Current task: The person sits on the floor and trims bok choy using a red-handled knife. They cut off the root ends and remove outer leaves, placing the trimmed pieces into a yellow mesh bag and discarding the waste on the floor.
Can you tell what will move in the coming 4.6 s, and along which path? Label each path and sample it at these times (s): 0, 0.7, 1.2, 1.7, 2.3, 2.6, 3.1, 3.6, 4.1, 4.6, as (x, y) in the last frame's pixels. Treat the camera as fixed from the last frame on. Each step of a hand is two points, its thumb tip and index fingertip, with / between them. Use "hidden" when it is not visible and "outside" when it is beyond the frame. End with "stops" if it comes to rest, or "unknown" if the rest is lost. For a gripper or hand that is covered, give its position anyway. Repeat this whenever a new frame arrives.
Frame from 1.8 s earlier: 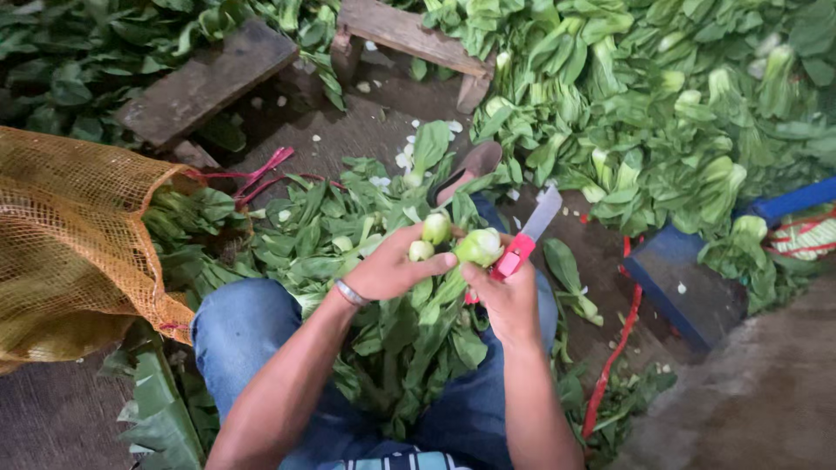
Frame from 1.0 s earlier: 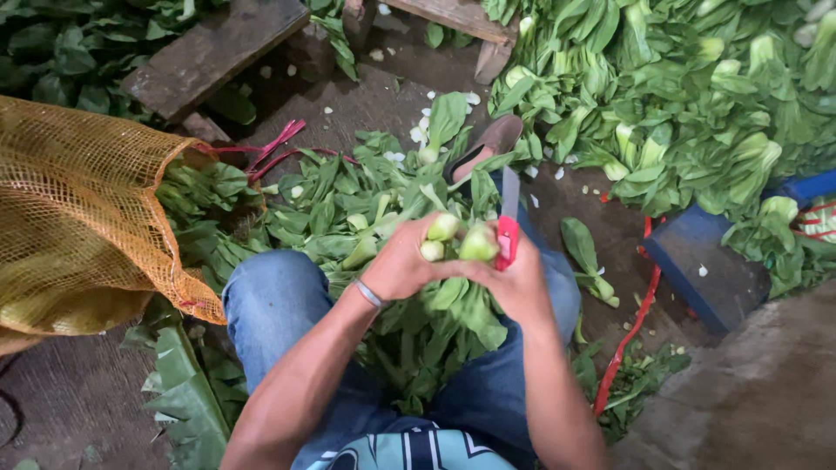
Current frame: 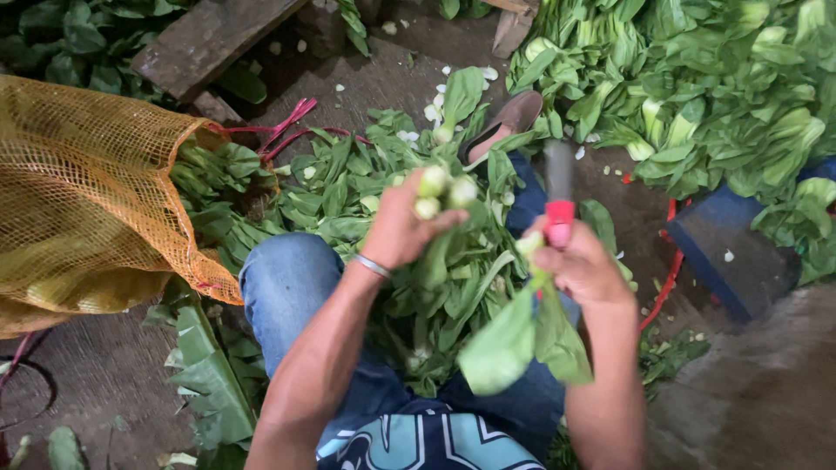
red-handled knife: (559, 213) (513, 246) (537, 238) (512, 247) (510, 298) outside (546, 223) (545, 229) (569, 209) (797, 252)
small bok choy head: (461, 195) (472, 227) (465, 227) (486, 251) (455, 345) (762, 22) hidden hidden hidden hidden
small bok choy head: (432, 181) (436, 205) (428, 206) (466, 231) (372, 152) (372, 150) (484, 233) (483, 245) (475, 252) (450, 197)
small bok choy head: (426, 208) (432, 232) (423, 234) (454, 254) (372, 184) (367, 182) (452, 242) (442, 247) (440, 251) (419, 213)
left hand: (463, 218)/(442, 184) (476, 255)/(450, 219) (469, 255)/(455, 221) (483, 280)/(482, 235) (403, 173)/(380, 163) (399, 172)/(384, 166) (478, 258)/(476, 228) (470, 266)/(479, 242) (467, 269)/(472, 260) (440, 219)/(439, 188)
right hand: (530, 250)/(528, 238) (508, 257)/(523, 240) (539, 241)/(540, 239) (480, 260)/(487, 236) (493, 320)/(499, 300) outside (497, 248)/(509, 213) (498, 262)/(505, 222) (531, 234)/(534, 223) (701, 219)/(735, 208)

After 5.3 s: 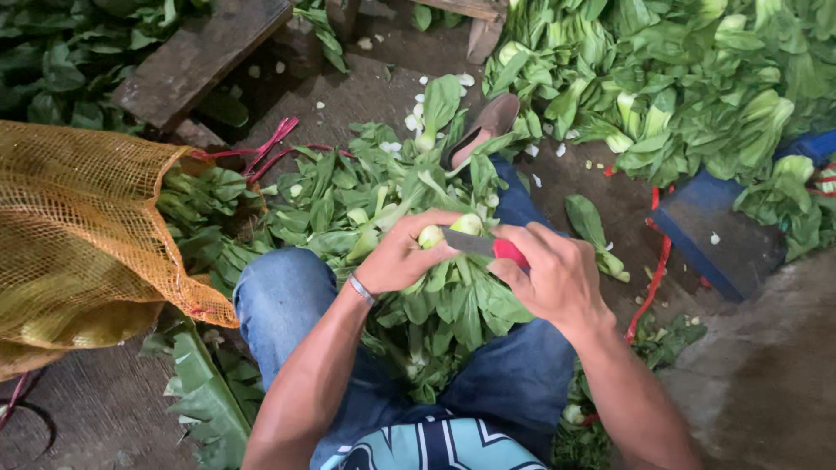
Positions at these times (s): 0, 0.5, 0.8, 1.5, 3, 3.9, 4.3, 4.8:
red-handled knife: (498, 248) (508, 249) (553, 243) (735, 220) (512, 230) hidden hidden (547, 183)
small bok choy head: (465, 228) (470, 240) (472, 250) hidden hidden hidden hidden hidden
small bok choy head: (430, 238) (433, 244) (438, 249) (426, 220) (445, 244) hidden hidden hidden
left hand: (457, 248)/(467, 222) (460, 262)/(468, 238) (465, 270)/(474, 243) (437, 222)/(439, 195) (452, 259)/(464, 241) (273, 182)/(261, 174) (187, 142)/(115, 154) (197, 155)/(180, 165)
right hand: (489, 265)/(501, 231) (503, 262)/(515, 244) (520, 256)/(524, 226) (779, 139)/(752, 145) (503, 241)/(521, 238) unknown

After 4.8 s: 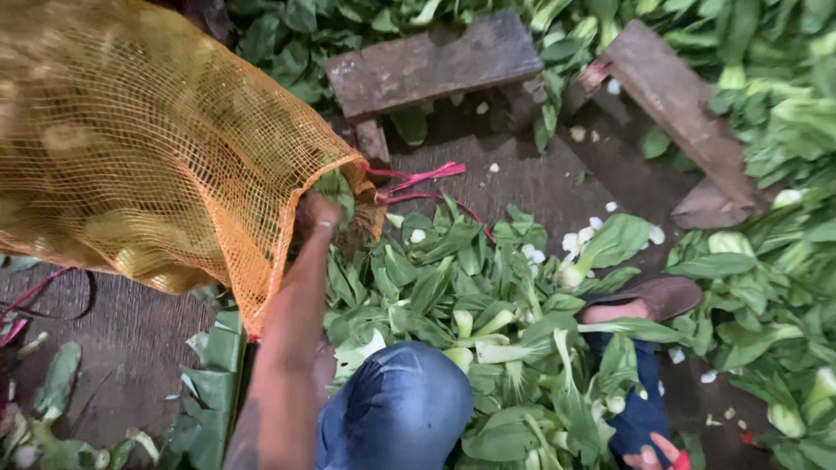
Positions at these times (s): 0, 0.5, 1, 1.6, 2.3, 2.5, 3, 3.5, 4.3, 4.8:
red-handled knife: (681, 461) outside outside outside outside outside outside outside outside outside
plump bok choy head: hidden (486, 322) outside outside outside outside outside outside outside outside
plump bok choy head: hidden (425, 332) outside outside outside outside outside outside outside outside
left hand: (344, 192)/(324, 187) (405, 424)/(414, 349) outside outside outside outside outside outside outside outside/(487, 443)
right hand: (631, 422)/(638, 416) outside/(621, 436) outside outside outside outside outside outside outside unknown

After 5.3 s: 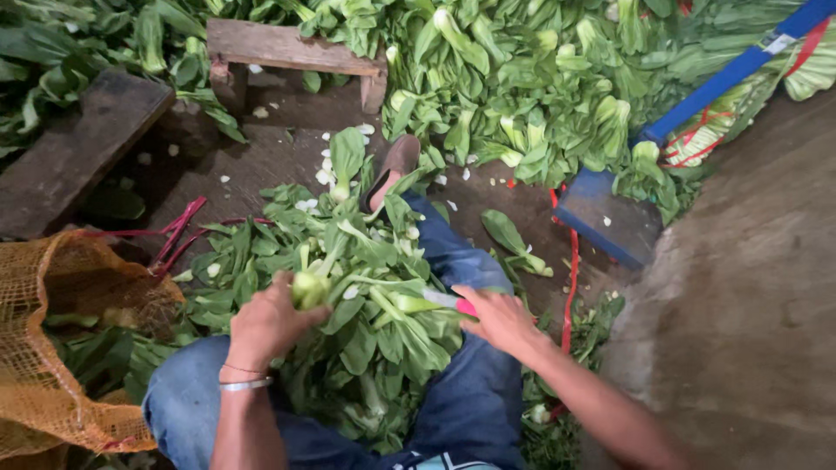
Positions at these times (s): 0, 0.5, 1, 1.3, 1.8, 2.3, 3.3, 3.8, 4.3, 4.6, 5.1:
red-handled knife: (460, 304) (458, 275) (409, 300) (400, 302) (406, 301) (416, 271) (451, 249) (430, 252) (462, 268) (449, 269) (408, 304)
plump bok choy head: (310, 290) (297, 264) (377, 286) (376, 287) (379, 291) (377, 289) (402, 293) (388, 302) (388, 316) (364, 284) (378, 295)
left hand: (330, 311)/(289, 277) (328, 273)/(312, 248) (384, 316)/(372, 270) (384, 314)/(370, 271) (382, 320)/(370, 275) (385, 314)/(371, 270) (374, 272)/(337, 238) (396, 304)/(405, 277) (390, 349)/(407, 310) (383, 303)/(375, 262) (398, 317)/(384, 293)
right hand: (461, 325)/(456, 284) (437, 283)/(440, 266) (396, 312)/(413, 294) (387, 314)/(411, 298) (392, 311)/(420, 300) (412, 276)/(434, 277) (426, 279)/(413, 252) (410, 286)/(398, 269) (466, 302)/(432, 291) (424, 294)/(426, 266) (391, 320)/(417, 296)

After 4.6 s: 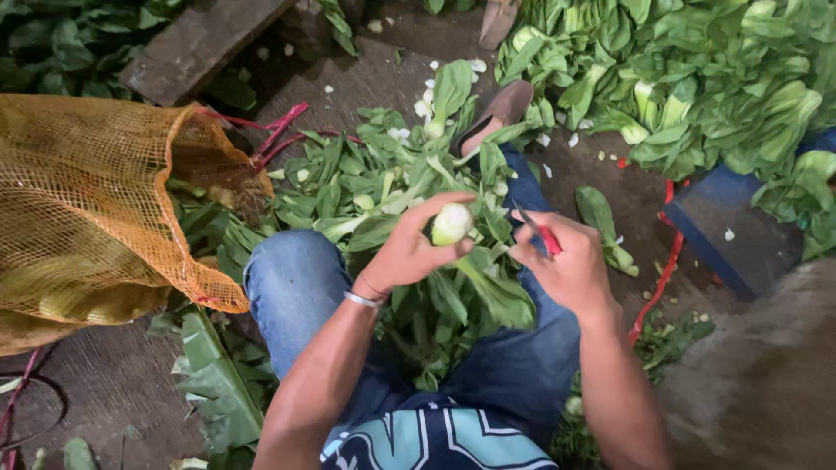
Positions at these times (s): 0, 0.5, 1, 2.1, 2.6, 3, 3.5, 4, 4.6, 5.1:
red-handled knife: (545, 235) (494, 259) (494, 275) (516, 284) (832, 188) (523, 304) (577, 209) (562, 189) (528, 193) (562, 214)
plump bok choy head: (451, 226) (461, 241) (462, 262) (469, 297) hidden hidden hidden hidden hidden hidden
large bok choy head: hidden hidden hidden hidden hidden hidden hidden hidden (227, 132) (474, 190)
left hand: (465, 251)/(467, 207) (475, 269)/(467, 240) (474, 289)/(468, 266) (440, 210)/(455, 233) (459, 277)/(429, 255) (409, 201)/(384, 190) (248, 202)/(232, 198) (250, 170)/(178, 160) (251, 157)/(226, 122) (463, 224)/(490, 162)
right hand: (512, 253)/(519, 226) (472, 270)/(504, 253) (474, 288)/(518, 275) (494, 310)/(500, 287) outside (504, 326)/(521, 291) (549, 209)/(551, 203) (524, 179)/(527, 182) (503, 191)/(506, 185) (504, 234)/(539, 177)

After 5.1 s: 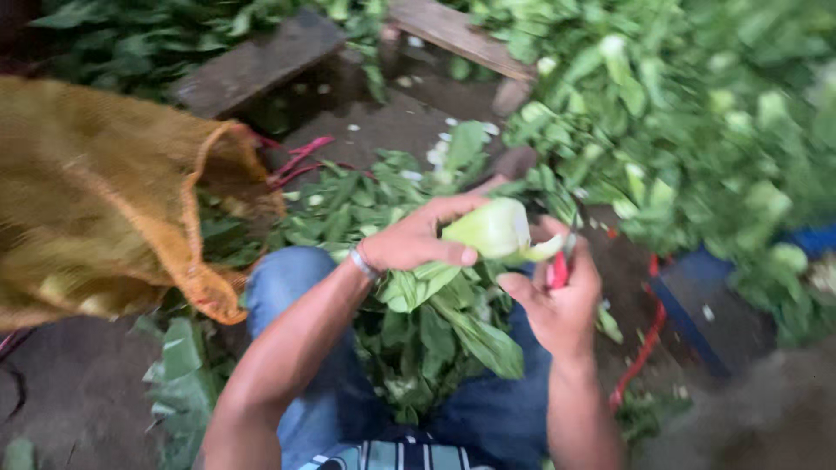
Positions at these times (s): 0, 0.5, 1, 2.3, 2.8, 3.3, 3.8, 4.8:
red-handled knife: (560, 264) (569, 266) (510, 298) (518, 295) (557, 284) (522, 293) (530, 290) (535, 294)
large bok choy head: (483, 232) (479, 292) (461, 262) (473, 291) (473, 298) (488, 291) (491, 285) (495, 289)
left hand: (470, 261)/(500, 210) (483, 305)/(500, 289) (477, 299)/(479, 257) (472, 317)/(484, 281) (479, 335)/(481, 297) (491, 317)/(479, 265) (498, 321)/(479, 273) (502, 323)/(506, 268)
right hand: (507, 275)/(543, 229) (536, 278)/(547, 260) (495, 309)/(512, 289) (502, 299)/(534, 301) (545, 282)/(554, 285) (476, 307)/(499, 272) (486, 303)/(504, 278) (500, 303)/(508, 270)

